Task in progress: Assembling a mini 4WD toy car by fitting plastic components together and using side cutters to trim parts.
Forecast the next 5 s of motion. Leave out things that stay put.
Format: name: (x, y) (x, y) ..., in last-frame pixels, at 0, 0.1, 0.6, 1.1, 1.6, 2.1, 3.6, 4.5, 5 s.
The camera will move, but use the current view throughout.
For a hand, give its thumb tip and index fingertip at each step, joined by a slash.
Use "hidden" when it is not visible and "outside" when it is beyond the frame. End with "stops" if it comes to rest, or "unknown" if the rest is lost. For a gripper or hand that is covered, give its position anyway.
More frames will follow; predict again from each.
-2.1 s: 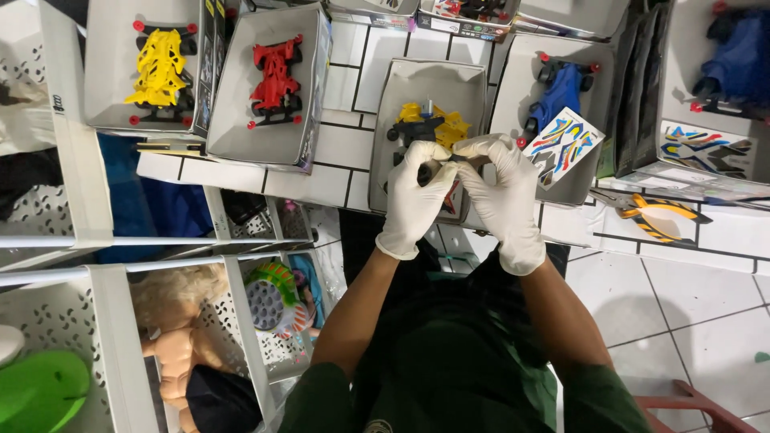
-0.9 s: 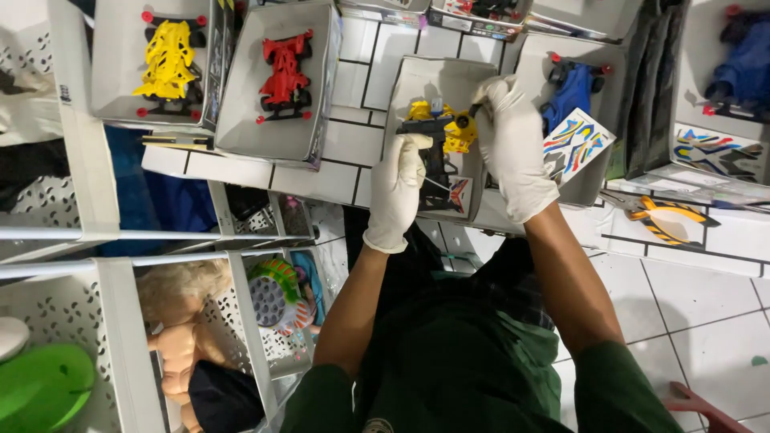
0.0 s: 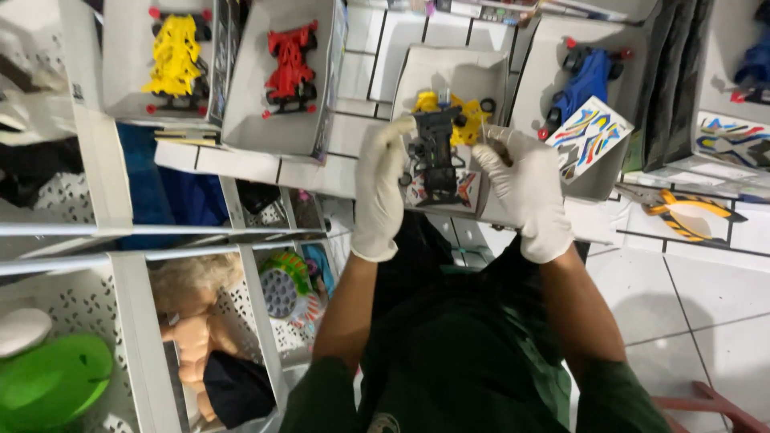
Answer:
small black wheel with axle: hidden hidden (455, 158) (466, 166) (475, 166) (482, 142) (437, 129) hidden hidden
left hand: (389, 140)/(409, 124) (401, 149)/(414, 128) (437, 162)/(446, 128) (466, 170)/(458, 164) (471, 173)/(464, 166) (441, 160)/(436, 153) (435, 156)/(432, 121) (444, 154)/(436, 122) (442, 148)/(433, 122)
right hand: (477, 147)/(489, 130) (473, 153)/(491, 118) (455, 166)/(461, 155) (469, 167)/(470, 157) (478, 164)/(477, 157) (488, 134)/(480, 126) (440, 136)/(451, 121) (437, 140)/(436, 117) (429, 142)/(429, 114)

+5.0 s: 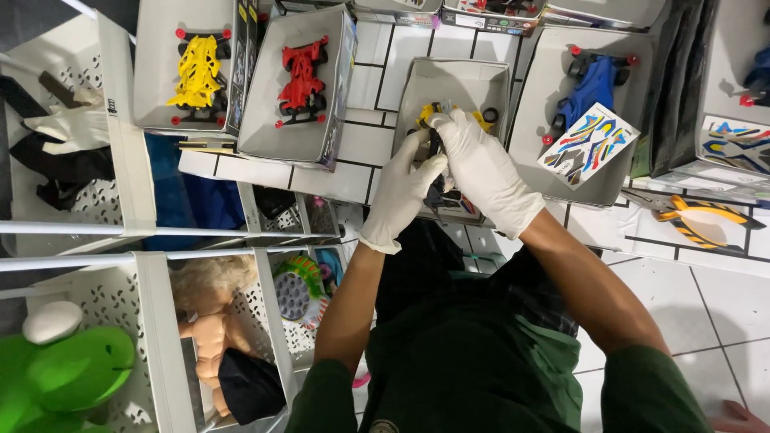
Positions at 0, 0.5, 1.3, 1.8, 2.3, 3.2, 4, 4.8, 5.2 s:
black toy car chassis: (434, 154) (436, 151) (429, 147) (436, 149) (436, 144) (452, 142) (439, 149) (439, 149) (444, 130)
grey cardboard kit tray with yellow parts: (451, 127) (451, 127) (451, 127) (451, 127) (451, 127) (451, 127) (445, 135) (442, 135) (450, 104)
left hand: (443, 157)/(436, 132) (441, 152)/(435, 126) (432, 138)/(422, 116) (440, 151)/(430, 127) (441, 154)/(429, 125) (461, 164)/(446, 137) (420, 155)/(404, 135) (403, 167)/(383, 138) (386, 167)/(374, 135)
right hand: (434, 152)/(432, 125) (441, 146)/(438, 123) (469, 121)/(455, 108) (449, 133)/(450, 128) (450, 134)/(455, 128) (481, 135)/(490, 101) (487, 78)/(495, 68) (469, 49)/(476, 44) outside

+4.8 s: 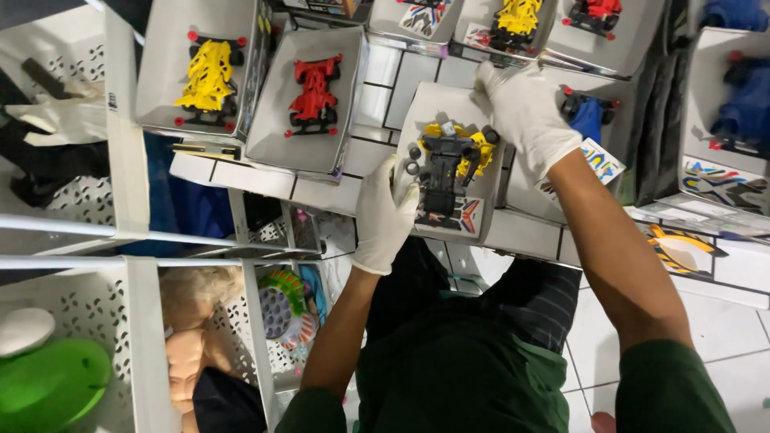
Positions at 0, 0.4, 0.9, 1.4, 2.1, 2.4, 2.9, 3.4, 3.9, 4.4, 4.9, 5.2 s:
black toy car chassis: (444, 171) (453, 154) (406, 256) (407, 247) hidden hidden hidden hidden hidden hidden hidden hidden
grey cardboard kit tray with yellow parts: (452, 159) (465, 130) (426, 236) (422, 226) hidden hidden hidden hidden hidden hidden hidden hidden
printed kit box lid: hidden (409, 114) (450, 120) (470, 76) (459, 133) (459, 138) (457, 141) (459, 138) (457, 136) (455, 131) (452, 128) (438, 121)
left hand: (413, 186)/(395, 157) (402, 185)/(391, 154) (355, 266)/(366, 233) (365, 263)/(370, 234) (423, 210)/(391, 154) (416, 210)/(387, 151) (412, 209)/(398, 163) (436, 228)/(425, 171) (462, 220)/(482, 180) (467, 212)/(484, 182) (442, 211)/(442, 162) (426, 201)/(419, 153)
right hand: (481, 82)/(487, 78) (521, 25)/(510, 19) (479, 87)/(479, 90) (520, 24)/(531, 24) (469, 218)/(474, 173) (463, 228)/(464, 183) (461, 226)/(458, 188) (476, 233)/(497, 187) (489, 226)/(493, 228) (484, 221)/(491, 226) (460, 210)/(459, 185) (479, 217)/(480, 187)

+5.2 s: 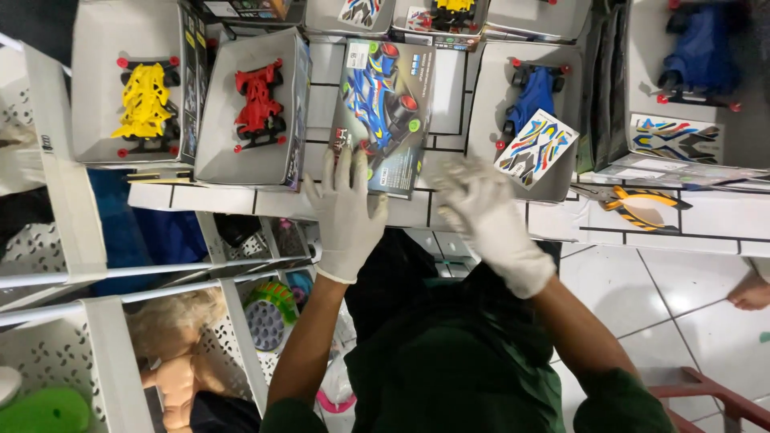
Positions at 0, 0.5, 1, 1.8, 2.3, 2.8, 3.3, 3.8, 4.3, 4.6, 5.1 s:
printed kit box lid: (383, 117) (367, 115) stops
grey cardboard kit tray for blue car: (525, 119) (519, 126) (496, 153) stops
colourful sticker sheet: (535, 148) (526, 155) (504, 189) (601, 191) (534, 185) (524, 180) stops
blue toy car body shell: (532, 99) (529, 105) (503, 135) (516, 130) (467, 96) (475, 114) (489, 117) (480, 117) stops
black and silver toy car chassis: (529, 105) (527, 110) (502, 141) (517, 137) (467, 102) (475, 120) (486, 124) (479, 123) stops
left hand: (386, 199)/(369, 152) (403, 196)/(395, 154) (453, 208)/(450, 180) (516, 157)/(478, 149) (477, 122)/(440, 91) (488, 136)/(456, 110) (501, 139)/(469, 113) (489, 138)/(459, 116) (494, 129)/(453, 98) (497, 131)/(449, 105) (495, 133)/(459, 113)
right hand: (441, 207)/(437, 176) (490, 216)/(495, 207) (516, 194)/(530, 167) (610, 198)/(622, 192) (524, 170)/(524, 147) (502, 163)/(513, 167) (505, 174)/(513, 174) (505, 172)/(518, 160) (483, 181)/(493, 181) (488, 183)/(496, 187) (485, 189)/(496, 184)

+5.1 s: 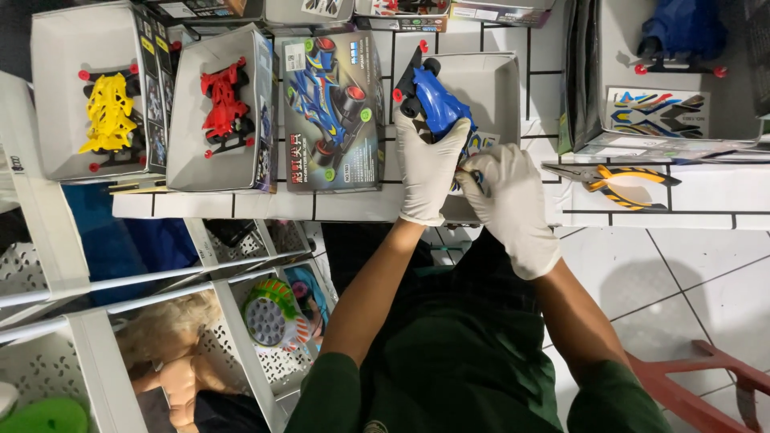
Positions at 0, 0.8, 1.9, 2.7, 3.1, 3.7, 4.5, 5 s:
blue toy car body shell: (439, 103) (457, 158) (452, 129) (412, 119) (424, 117) (438, 131) (457, 127) (465, 122)
black and silver toy car chassis: (436, 111) (452, 153) (446, 131) (409, 123) (421, 122) (427, 127) (406, 128) (441, 135)
left hand: (464, 116)/(426, 97) (457, 185)/(438, 158) (458, 163)/(436, 134) (441, 128)/(403, 108) (452, 133)/(417, 107) (454, 138)/(412, 110) (406, 155)/(395, 124) (428, 168)/(419, 137)
right hand: (460, 174)/(471, 168) (487, 120)/(491, 119) (495, 132)/(501, 127) (455, 154)/(464, 153) (462, 161)/(470, 155) (435, 185)/(458, 122) (458, 154)/(464, 131) (437, 158)/(436, 151)

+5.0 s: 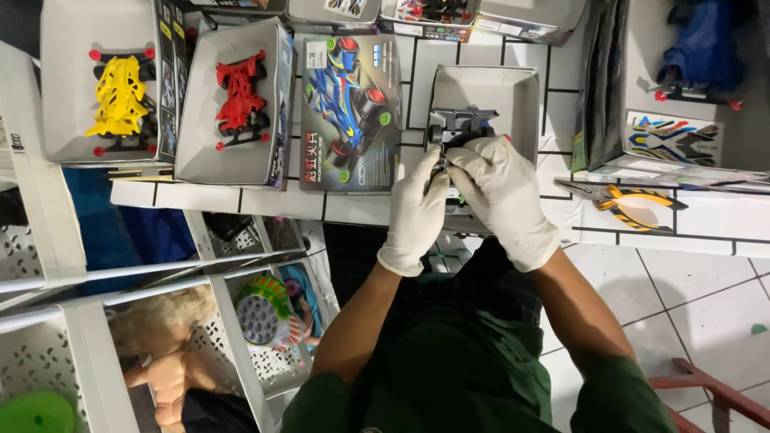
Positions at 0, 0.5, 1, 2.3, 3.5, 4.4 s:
black and silver toy car chassis: (461, 144) (467, 149) (463, 135) (450, 142) (490, 143) (484, 174)
left hand: (444, 176)/(438, 145) (451, 167)/(448, 137) (456, 160)/(441, 129) (451, 183)/(444, 165) (483, 174)/(471, 150) (458, 222)/(462, 230)
right hand: (455, 167)/(455, 160) (477, 163)/(481, 152) (480, 173)/(492, 157) (485, 181)/(487, 168) (524, 163)/(525, 158) (487, 141)/(491, 155)

